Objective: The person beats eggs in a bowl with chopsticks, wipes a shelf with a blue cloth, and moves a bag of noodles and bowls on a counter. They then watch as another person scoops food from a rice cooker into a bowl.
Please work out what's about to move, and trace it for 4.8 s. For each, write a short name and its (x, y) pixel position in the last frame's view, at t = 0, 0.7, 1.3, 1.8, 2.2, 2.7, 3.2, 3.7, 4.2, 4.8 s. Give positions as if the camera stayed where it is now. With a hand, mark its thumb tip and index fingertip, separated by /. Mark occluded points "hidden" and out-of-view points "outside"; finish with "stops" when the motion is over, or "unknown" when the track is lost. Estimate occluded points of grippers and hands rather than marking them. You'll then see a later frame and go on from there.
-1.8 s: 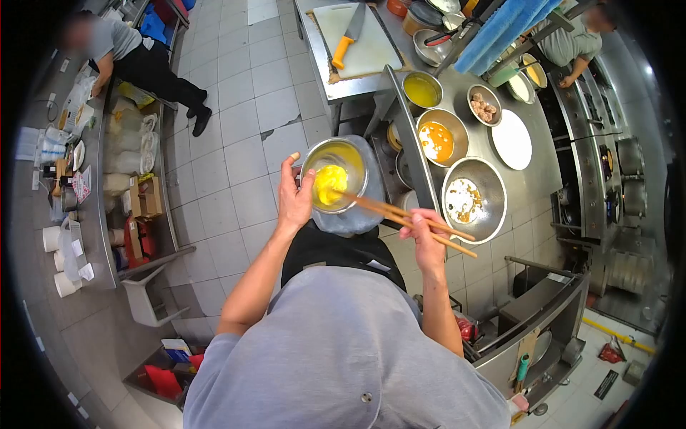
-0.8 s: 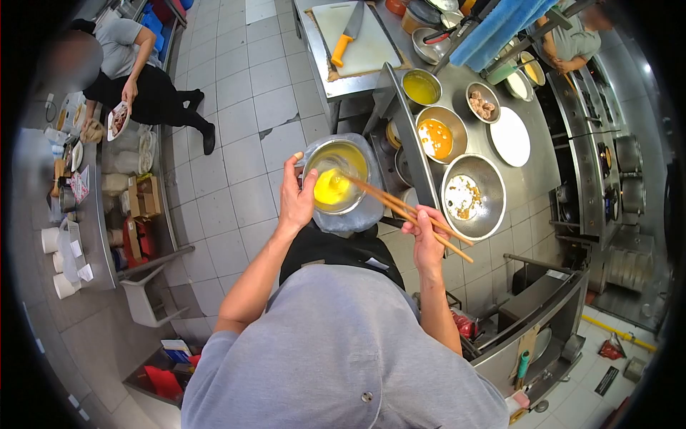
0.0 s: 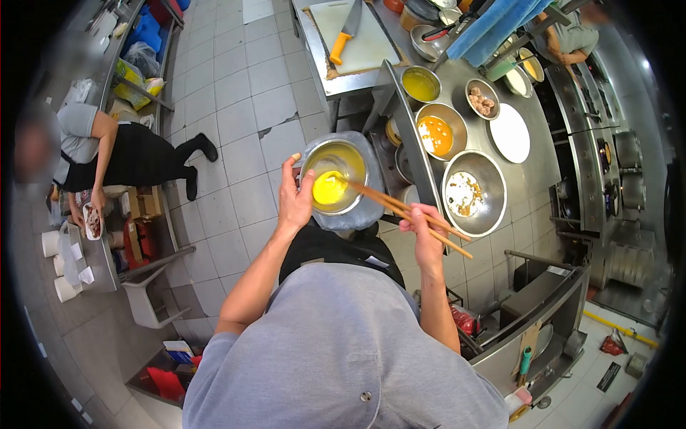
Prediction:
small steel bowl of beaten egg: (333, 176) (331, 175) (332, 174) (332, 174) (330, 175) (328, 175) (327, 175) (331, 173) (317, 175) (310, 175)
pair of long wooden chopsticks: (407, 212) (402, 218) (406, 215) (402, 220) (399, 222) (402, 212) (397, 222) (407, 213) (387, 222) (374, 228)
right hand: (418, 212)/(412, 206) (411, 211)/(405, 208) (419, 211)/(412, 206) (414, 212)/(406, 208) (413, 215)/(406, 211) (413, 215)/(407, 210) (408, 213)/(401, 209) (419, 210)/(412, 205) (399, 215)/(392, 210) (387, 226)/(381, 222)

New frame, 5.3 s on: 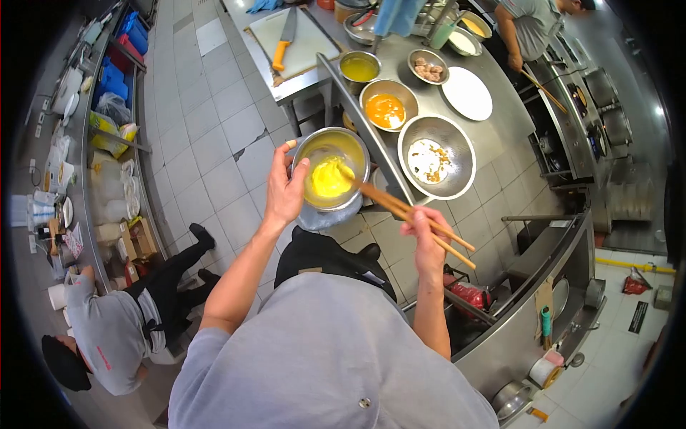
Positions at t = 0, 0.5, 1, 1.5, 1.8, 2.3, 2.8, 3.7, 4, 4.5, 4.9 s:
small steel bowl of beaten egg: (331, 168) (396, 178) (412, 185) (418, 190) (422, 192) (435, 193) (458, 195) (509, 159) (526, 137) (533, 121) (527, 115)
pair of long wooden chopsticks: (413, 218) (472, 235) (495, 237) (490, 250) (496, 248) (502, 249) (511, 253) (552, 217) (559, 184) (567, 162) (561, 152)
left hand: (305, 161)/(295, 144) (383, 171)/(369, 153) (404, 179)/(390, 161) (414, 184)/(399, 164) (417, 186)/(403, 167) (431, 188)/(417, 171) (462, 187)/(448, 166) (517, 146)/(507, 130) (533, 123)/(525, 111) (538, 107)/(530, 97) (532, 100)/(524, 92)
right hand: (420, 212)/(415, 207) (480, 232)/(475, 227) (497, 233)/(494, 226) (493, 245)/(489, 239) (502, 245)/(498, 240) (504, 246)/(499, 242) (515, 251)/(510, 246) (554, 212)/(550, 208) (560, 182)/(556, 179) (568, 156)/(564, 155) (563, 148)/(559, 146)

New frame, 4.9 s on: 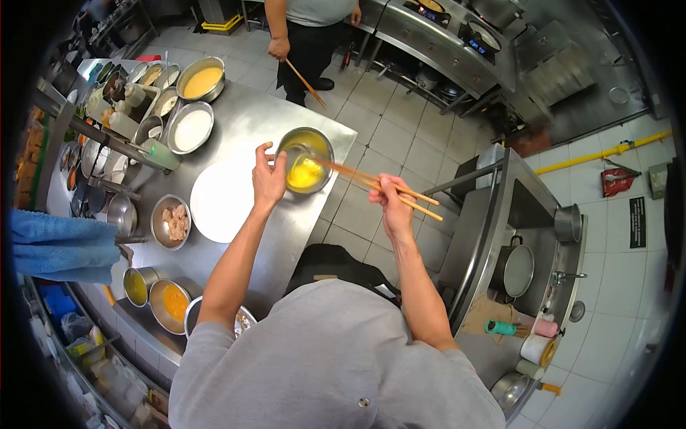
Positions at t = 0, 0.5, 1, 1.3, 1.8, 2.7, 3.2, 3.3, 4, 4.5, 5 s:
small steel bowl of beaten egg: (304, 161) (292, 161) (280, 159) stops
pair of long wooden chopsticks: (381, 187) (377, 177) (415, 201) (532, 290) (527, 289) (522, 318) (490, 331) (491, 330) (408, 303) (174, 97) (136, 105)
long blue towel: (62, 247) (62, 247) (62, 247) (62, 247) (62, 247) (62, 247) (62, 247) (62, 247) (62, 247) (62, 247) (47, 232)
left hand: (282, 152)/(271, 144) (272, 155)/(258, 152) (245, 168)/(238, 161) (283, 202)/(268, 191) (384, 285)/(384, 273) (367, 381)/(374, 370) (323, 414)/(321, 403) (318, 418)/(315, 407) (285, 419)/(278, 410) (127, 333)/(109, 322) (78, 268)/(66, 268)
right hand: (379, 180)/(374, 177) (385, 171)/(379, 169) (442, 203)/(437, 198) (542, 290)/(540, 287) (533, 285)/(531, 285) (522, 316)/(520, 316) (490, 343)/(491, 341) (488, 338)/(489, 335) (397, 331)/(402, 331) (127, 131)/(136, 131) (121, 136)/(124, 132)

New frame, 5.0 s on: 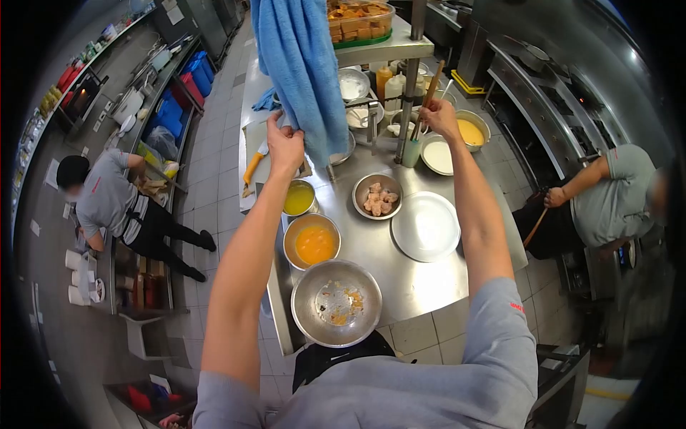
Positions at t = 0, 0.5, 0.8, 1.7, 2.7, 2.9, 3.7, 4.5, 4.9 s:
pair of long wooden chopsticks: (429, 99) (417, 120) (415, 119) (415, 119) (415, 119) (415, 119) (415, 119) hidden hidden
long blue towel: (305, 77) (302, 104) (298, 88) (288, 81) (311, 85) (309, 72) stops
left hand: (302, 133)/(282, 116) (282, 142)/(271, 135) (277, 152)/(258, 134) (278, 64)/(265, 57) (283, 72)/(260, 58) (253, 123)/(228, 96) (257, 404)/(255, 402) (207, 338)/(208, 334) (187, 281)/(186, 280)
right hand: (420, 109)/(421, 110) (420, 113)/(418, 110) (427, 83)/(429, 75) (258, 67)/(253, 40) (277, 96)/(276, 57) (265, 82)/(269, 48) (275, 252)/(269, 243) (266, 313)/(273, 315) (231, 270)/(236, 268)

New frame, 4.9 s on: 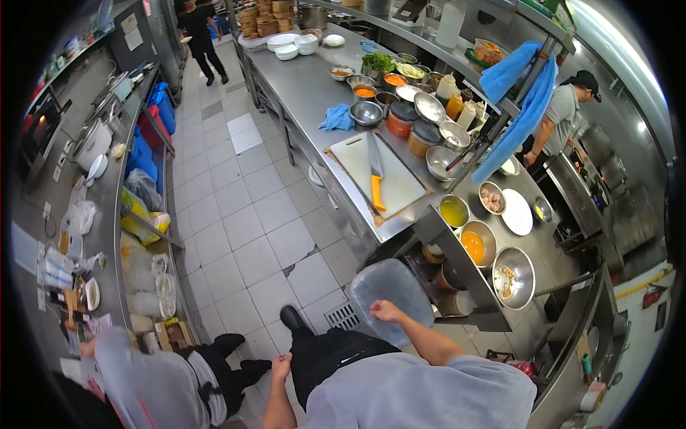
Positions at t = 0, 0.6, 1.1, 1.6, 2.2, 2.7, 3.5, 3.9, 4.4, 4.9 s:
left hand: (291, 355)/(282, 354) (239, 284)/(237, 284) (242, 241)/(241, 243) (220, 183)/(216, 187) (229, 166)/(224, 179) (209, 147)/(209, 145) (208, 142)/(206, 143) (199, 126)/(197, 128) (210, 108)/(209, 110) (217, 108)/(221, 107)
right hand: (369, 314)/(370, 310) (332, 257)/(335, 256) (305, 222)/(308, 226) (266, 125)/(266, 125) (268, 150)/(270, 153) (270, 129)/(273, 131) (275, 141)/(274, 143) (251, 98)/(253, 101) (265, 113)/(266, 116) (215, 142)/(216, 146)

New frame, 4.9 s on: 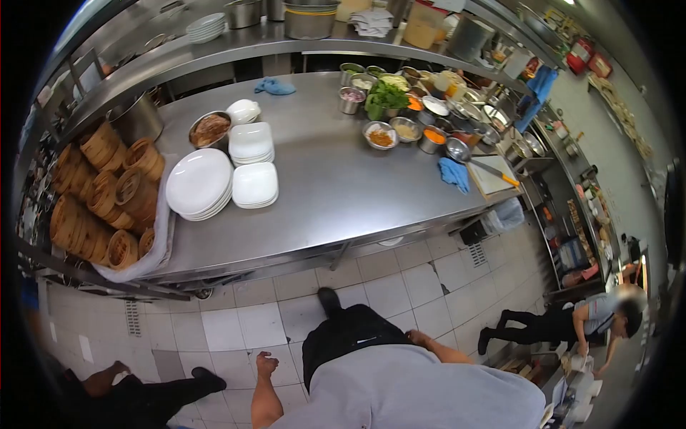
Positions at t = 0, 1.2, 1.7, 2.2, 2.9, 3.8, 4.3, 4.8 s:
left hand: (278, 359)/(272, 353) (422, 286)/(412, 282) (440, 268)/(436, 267) (510, 224)/(507, 221) (535, 220)/(532, 217) (529, 197)/(525, 197) (525, 230)/(521, 231) (537, 216)/(534, 218)
right hand: (402, 341)/(403, 340) (488, 321)/(486, 320) (493, 325)/(491, 325) (521, 292)/(520, 291) (551, 273)/(550, 272) (560, 231)/(559, 232) (551, 213)/(551, 214) (549, 207)/(548, 208)

